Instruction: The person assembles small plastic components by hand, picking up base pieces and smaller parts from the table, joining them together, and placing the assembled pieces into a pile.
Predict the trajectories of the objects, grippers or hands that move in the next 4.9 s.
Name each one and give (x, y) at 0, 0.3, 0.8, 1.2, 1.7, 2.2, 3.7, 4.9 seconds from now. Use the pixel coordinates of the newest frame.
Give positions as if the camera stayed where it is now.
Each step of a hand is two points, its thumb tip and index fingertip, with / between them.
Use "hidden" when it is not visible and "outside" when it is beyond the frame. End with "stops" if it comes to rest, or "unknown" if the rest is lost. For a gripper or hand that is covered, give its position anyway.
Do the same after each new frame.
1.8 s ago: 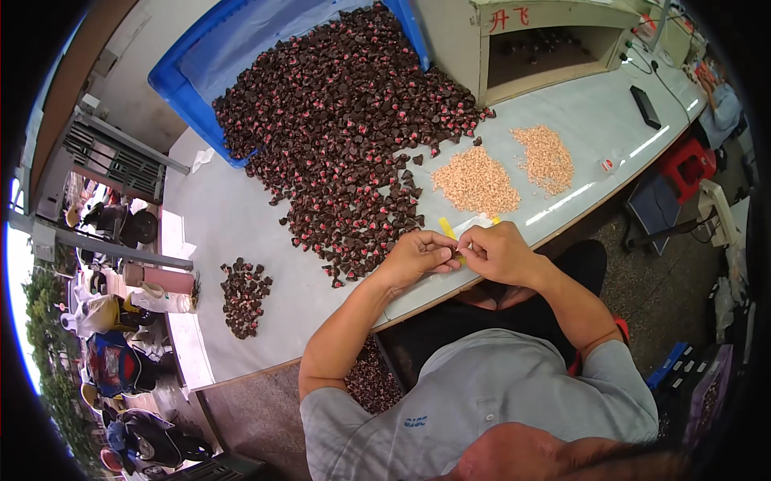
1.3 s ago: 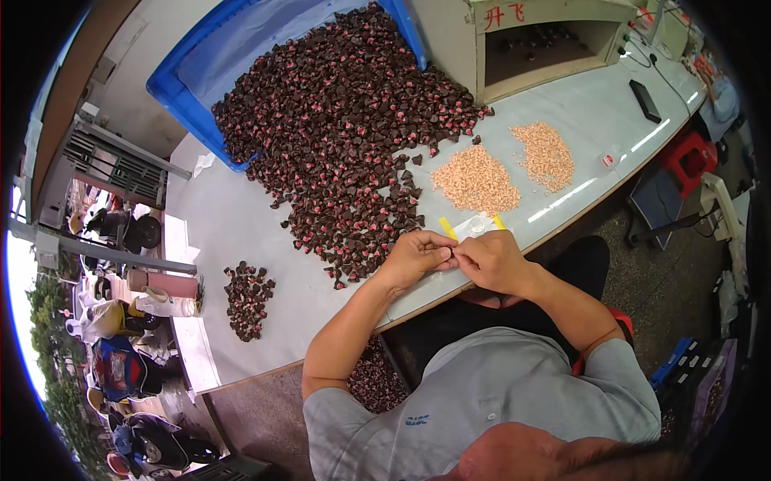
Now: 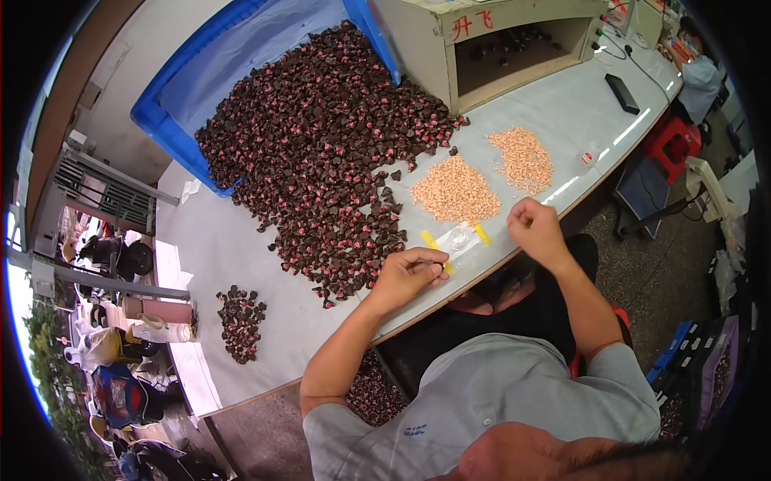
left hand: (440, 269)/(446, 262) (446, 273)/(447, 263) (443, 275)/(446, 271) (446, 278)/(448, 276) (447, 273)/(449, 275) (443, 267)/(449, 258) (433, 263)/(440, 260) (334, 300)/(320, 295)
right hand: (512, 222)/(513, 222) (453, 266)/(453, 268) (462, 266)/(463, 262) (455, 277)/(459, 273) (457, 274)/(459, 269) (473, 232)/(476, 226) (471, 218)/(480, 214) (504, 204)/(507, 203)

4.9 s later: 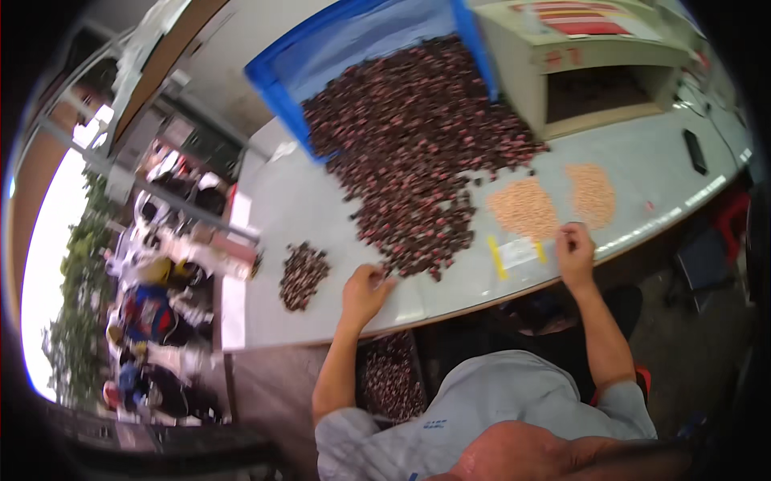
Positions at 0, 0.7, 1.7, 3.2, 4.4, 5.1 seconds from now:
dark brown plastic base piece: hidden hidden (484, 284) (491, 286) (495, 279) (497, 273)
left hand: (390, 281)/(378, 273) (359, 282)/(361, 273) (483, 287)/(491, 281) (489, 284)/(492, 283) (492, 278)/(498, 273) (488, 270)/(496, 267)
right hand: (560, 232)/(562, 232) (545, 234)/(550, 232) (548, 243)/(550, 238) (501, 281)/(501, 276) (528, 249)/(533, 247) (510, 268)/(511, 265)

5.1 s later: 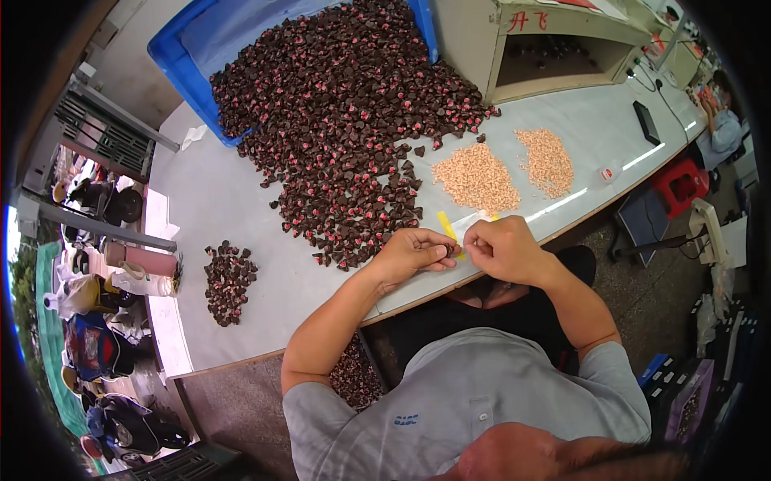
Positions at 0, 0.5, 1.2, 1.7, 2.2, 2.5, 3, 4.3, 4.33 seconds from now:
dark brown plastic base piece: (455, 250) (447, 252) (444, 254) (448, 255) (446, 264) (447, 261) (452, 270) (453, 255) (453, 255)
left hand: (446, 247)/(454, 243) (443, 248)/(450, 244) (440, 251)/(446, 245) (447, 251)/(452, 246) (447, 261)/(449, 262) (445, 255)/(448, 257) (449, 265)/(452, 266) (449, 254)/(456, 250) (448, 253)/(456, 249)
right hand: (474, 245)/(475, 242) (458, 254)/(462, 251) (551, 194)/(551, 191) (536, 201)/(539, 199) (457, 260)/(460, 255) (459, 258)/(460, 249) (460, 268)/(463, 262) (472, 247)/(474, 244) (470, 247)/(472, 244)

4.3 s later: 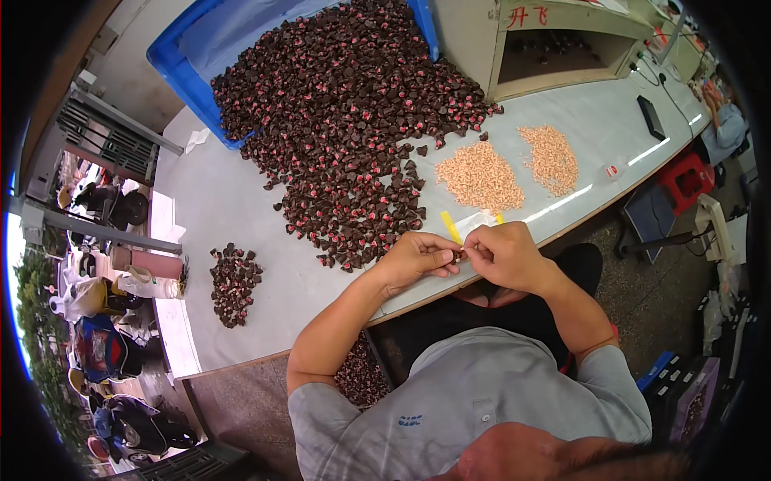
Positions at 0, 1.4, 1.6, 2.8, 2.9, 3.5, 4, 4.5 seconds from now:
dark brown plastic base piece: hidden hidden hidden hidden hidden (388, 257) (440, 263) (442, 268)
left hand: (453, 254)/(460, 249) (363, 218)/(359, 202) (287, 240)/(276, 226) (282, 232)/(274, 227) (280, 231)/(273, 223) (387, 244)/(391, 247) (442, 258)/(444, 258) (445, 264)/(448, 264)
right hand: (474, 248)/(476, 245) (530, 197)/(533, 192) (522, 196)/(524, 191) (508, 211)/(508, 206) (506, 215)/(505, 210) (488, 221)/(493, 218) (466, 253)/(473, 250) (455, 262)/(457, 258)

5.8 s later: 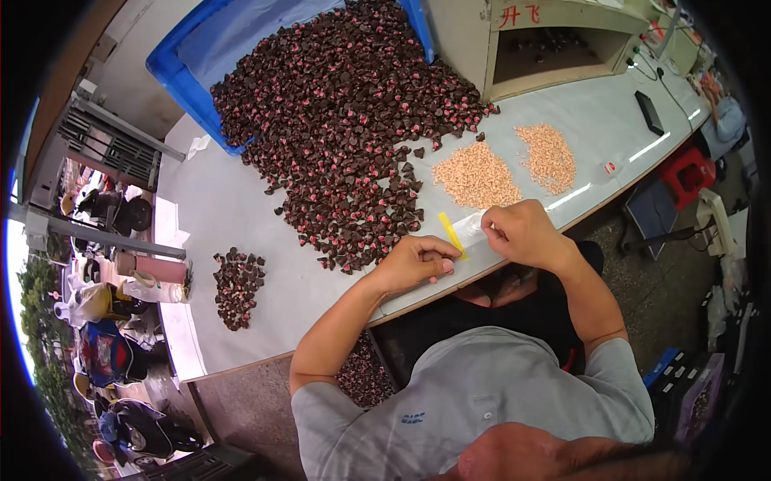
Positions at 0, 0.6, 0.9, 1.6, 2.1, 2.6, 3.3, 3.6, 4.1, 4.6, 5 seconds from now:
right hand: (489, 230)/(492, 227) (492, 223)/(495, 218) (473, 245)/(474, 243) (463, 252)/(463, 251) (559, 192)/(559, 189) (532, 207)/(535, 204) (466, 253)/(464, 243) (466, 267)/(467, 262) (492, 223)/(496, 220) (492, 222)/(496, 220) (467, 250)/(469, 247)

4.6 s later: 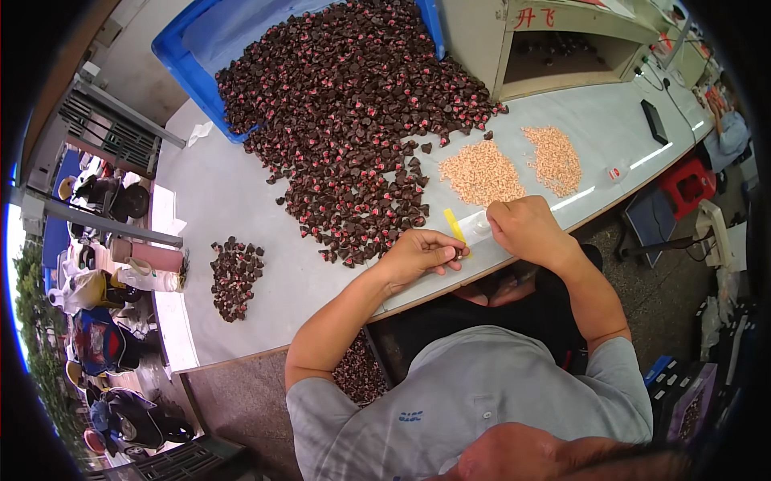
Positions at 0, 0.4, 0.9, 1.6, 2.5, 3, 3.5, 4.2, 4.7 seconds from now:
dark brown plastic base piece: (459, 253) (458, 253) (456, 255) (435, 253) (380, 257) (374, 258) (374, 259) (395, 248) (399, 243)
left hand: (455, 251)/(462, 247) (452, 249)/(459, 246) (453, 253)/(458, 251) (434, 249)/(439, 248) (382, 258)/(374, 249) (381, 257)/(370, 253) (381, 264)/(370, 256) (392, 246)/(391, 236) (395, 241)/(394, 230)
right hand: (497, 220)/(501, 218) (471, 247)/(474, 244) (463, 248)/(470, 237) (603, 188)/(600, 190) (646, 104)/(647, 105) (637, 102)/(640, 102) (634, 94)/(639, 99) (726, 215)/(724, 212) (716, 338)/(722, 358)

